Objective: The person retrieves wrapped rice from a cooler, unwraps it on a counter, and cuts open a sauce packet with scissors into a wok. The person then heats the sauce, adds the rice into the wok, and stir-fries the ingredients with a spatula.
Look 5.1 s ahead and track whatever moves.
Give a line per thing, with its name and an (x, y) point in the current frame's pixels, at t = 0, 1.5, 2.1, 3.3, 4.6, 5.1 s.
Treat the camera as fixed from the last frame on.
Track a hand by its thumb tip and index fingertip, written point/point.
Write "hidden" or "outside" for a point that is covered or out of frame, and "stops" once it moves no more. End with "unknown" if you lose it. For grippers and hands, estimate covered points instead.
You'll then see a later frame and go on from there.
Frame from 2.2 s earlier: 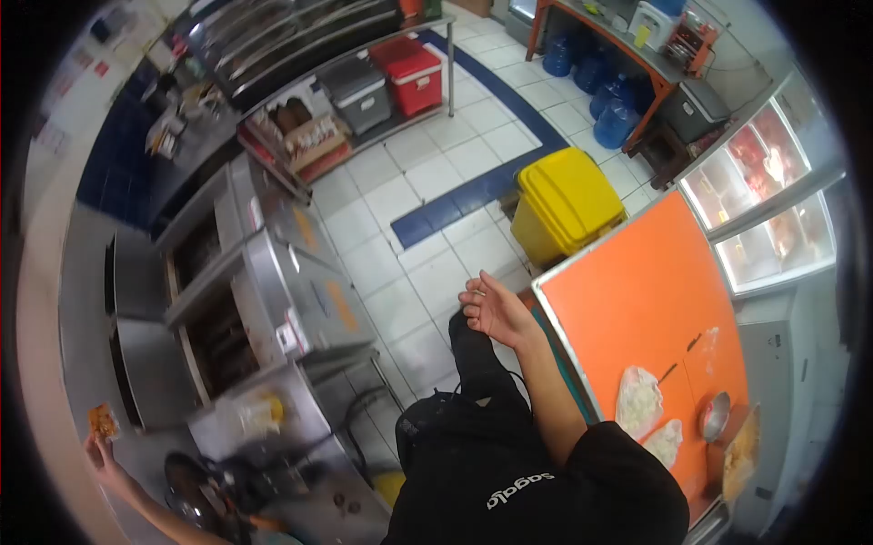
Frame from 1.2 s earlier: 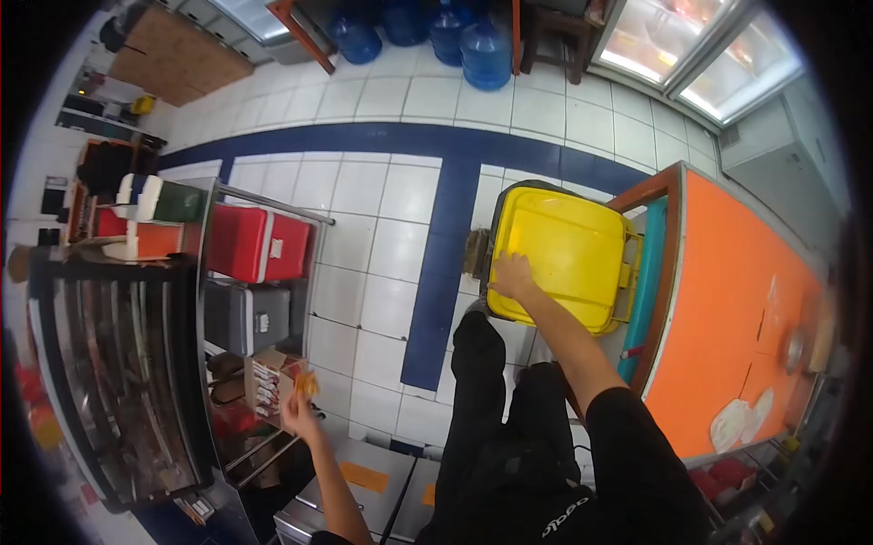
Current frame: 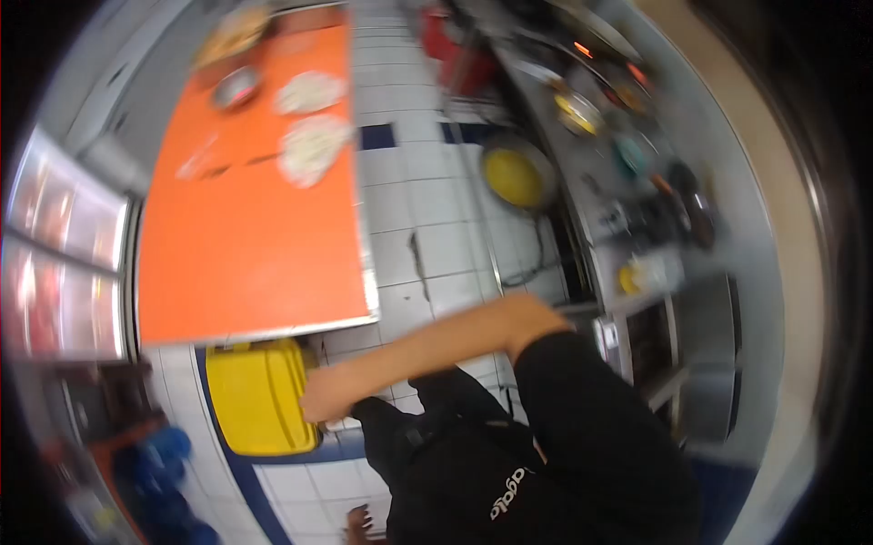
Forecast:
long metal spatula: hidden (709, 190) (697, 212) (702, 189) (691, 177) (698, 176)
left hand: (363, 503)/(364, 503) (625, 213)/(616, 210) (617, 210)/(617, 222) (647, 159)/(640, 176) (481, 119)/(475, 124) (475, 115)/(470, 118)
right hand: (330, 428)/(315, 420) (716, 211)/(715, 216) (709, 232)/(710, 237) (715, 206)/(715, 210) (708, 172)/(709, 183) (703, 184)/(706, 190)

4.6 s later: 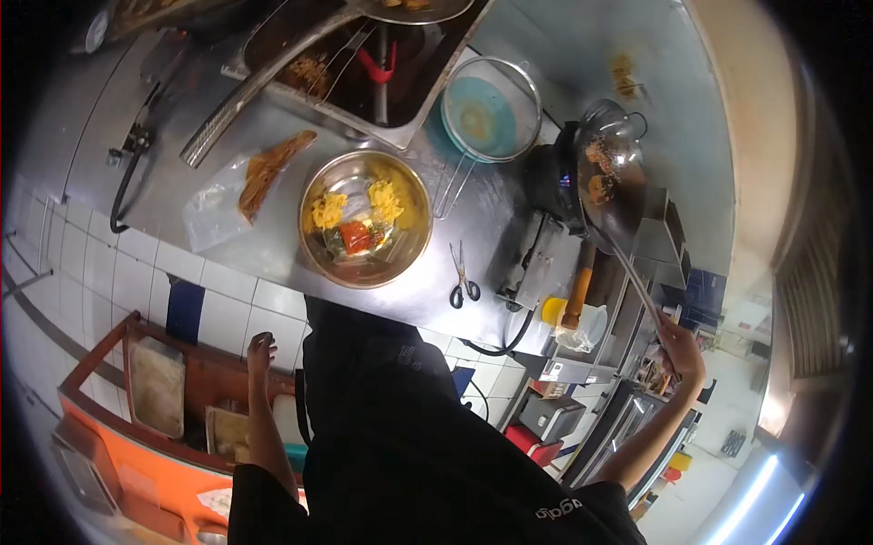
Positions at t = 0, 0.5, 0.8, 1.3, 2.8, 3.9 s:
long metal spatula: (626, 267) (636, 224) (648, 242) (672, 309) (650, 265) (636, 263)
left hand: (269, 335)/(268, 334) (265, 349)/(266, 352) (230, 311)/(231, 309) (246, 317)/(245, 315) (236, 317)/(235, 316) (242, 315)/(246, 310)
right hand: (659, 319)/(656, 306) (646, 298)/(649, 280) (647, 299)/(650, 281) (692, 370)/(686, 354) (659, 323)/(655, 309) (655, 323)/(653, 309)

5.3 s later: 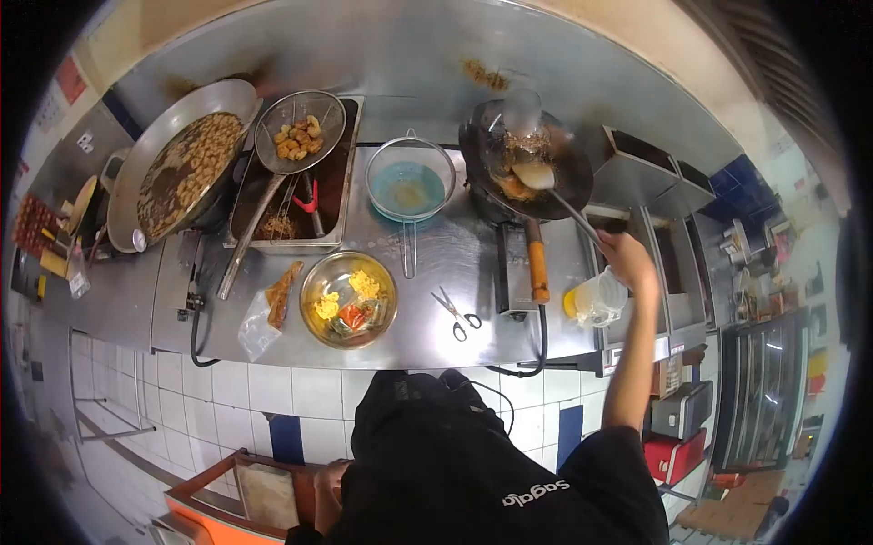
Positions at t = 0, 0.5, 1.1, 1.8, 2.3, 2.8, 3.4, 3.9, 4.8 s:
long metal spatula: (563, 203) (594, 188) hidden hidden hidden (579, 242) (579, 242) (588, 197) (551, 198)
white rice wrapper: hidden outside outside outside outside outside (503, 163) (471, 91) outside
portion of cooked rice: hidden hidden outside outside outside outside (553, 172) (553, 178) (506, 191)
left hand: (348, 461)/(347, 468) (411, 472)/(409, 468) outside/(468, 540) outside outside outside (491, 137)/(506, 126) (476, 86)/(483, 74) outside
right hand: (597, 242)/(598, 237) (648, 229)/(642, 218) (618, 230)/(612, 221) (511, 519)/(509, 502) outside outside (575, 146)/(540, 152) (605, 239)/(599, 241) (599, 224)/(596, 214)

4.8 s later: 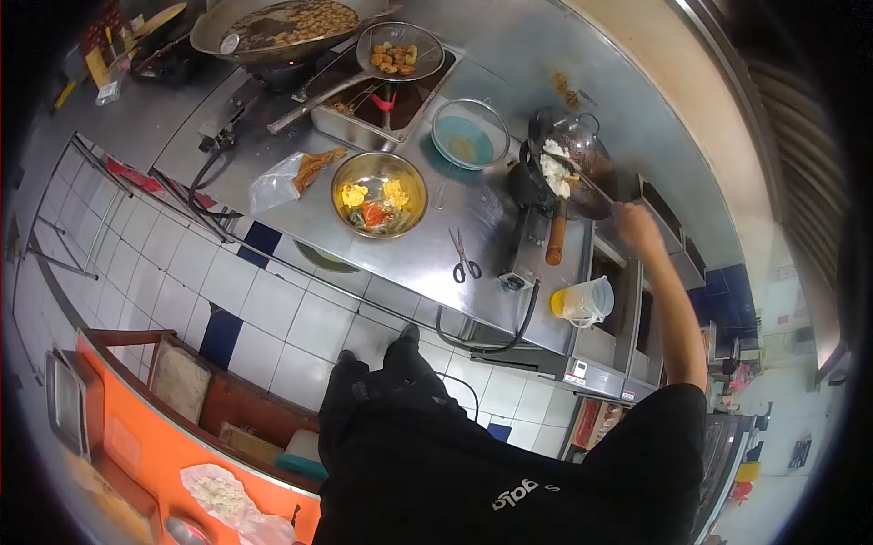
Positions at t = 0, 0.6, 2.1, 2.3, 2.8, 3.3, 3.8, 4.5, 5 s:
long metal spatula: (591, 185) (615, 210) (636, 181) (622, 185) (632, 192) (601, 180) (611, 182) (615, 201) (624, 204)
portion of cooked rice: (555, 169) (566, 169) (594, 146) (587, 142) (578, 133) (566, 140) (576, 145) (583, 154) (586, 138)
left hand: (199, 496)/(201, 492) (164, 446)/(152, 448) (491, 205)/(496, 220) (455, 186)/(463, 202) (521, 210)/(519, 218) (566, 250)/(556, 254) (562, 241)/(556, 239) (559, 236)/(554, 235) (554, 235)/(548, 233)
right hand: (621, 219)/(620, 214) (649, 247)/(642, 227) (669, 238)/(663, 216) (660, 238)/(650, 218) (664, 230)/(660, 242) (631, 224)/(628, 222) (640, 232)/(635, 225) (648, 239)/(639, 222) (650, 237)/(642, 228)

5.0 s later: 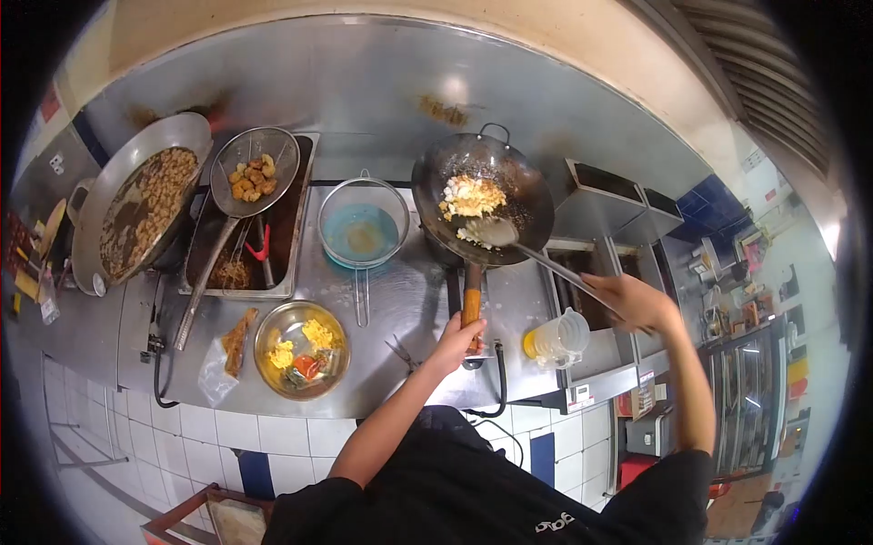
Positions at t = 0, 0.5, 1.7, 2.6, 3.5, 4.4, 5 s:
long metal spatula: (550, 264) (509, 246) (507, 251) (525, 176) (522, 263) (526, 214) (487, 253)
portion of cooked rice: (472, 198) (463, 189) (423, 207) (461, 198) (452, 193) (457, 172) (455, 207)
left hand: (485, 322)/(479, 318) (477, 316)/(470, 315) (493, 320)/(479, 318) (469, 318)/(462, 313) (469, 315)/(460, 314) (465, 315)/(457, 313) (462, 315)/(456, 312)
right hand: (596, 298)/(584, 281) (558, 290)/(552, 270) (564, 284)/(558, 262) (600, 209)/(587, 188) (581, 293)/(574, 282) (567, 265)/(562, 243) (511, 318)/(515, 293)

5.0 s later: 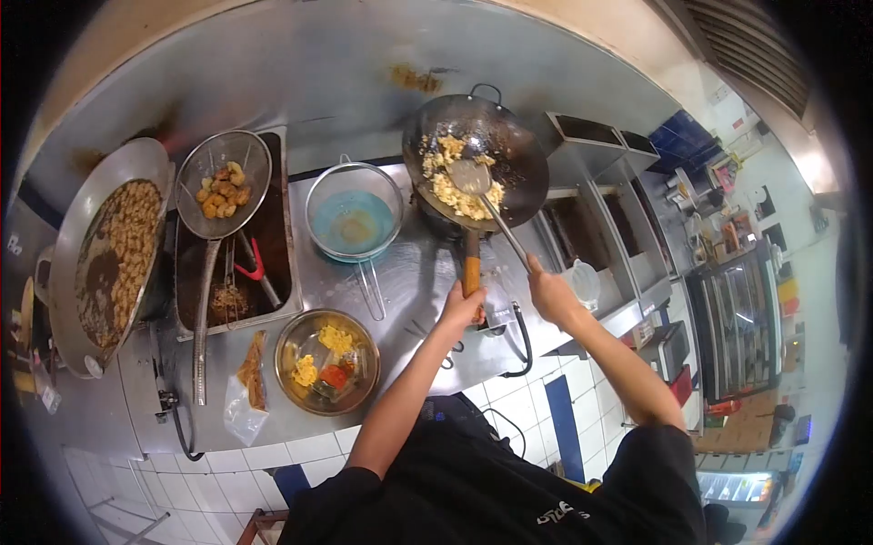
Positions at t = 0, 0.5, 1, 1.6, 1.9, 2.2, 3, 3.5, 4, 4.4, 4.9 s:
long metal spatula: (501, 223) (525, 226) (533, 222) (550, 223) (571, 219) (579, 217) (569, 209) (553, 207) (544, 201) (597, 219) (577, 226)
black wok with wooden handle: (476, 163) (475, 165) (474, 169) (489, 170) (496, 170) (498, 171) (485, 166) (480, 164) (480, 164) (480, 162) (488, 160)
portion of cooked rice: (460, 181) (461, 189) (460, 186) (480, 182) (500, 180) (512, 180) (473, 158) (461, 159) (460, 156) (470, 164) (501, 151)
right hand: (537, 285)/(536, 259) (576, 252)/(557, 234) (575, 257)/(564, 246) (602, 243)/(587, 231) (621, 228)/(605, 219) (629, 225)/(609, 216) (617, 230)/(603, 220) (607, 241)/(595, 227) (597, 243)/(588, 223) (648, 212)/(635, 213) (607, 232)/(592, 232)

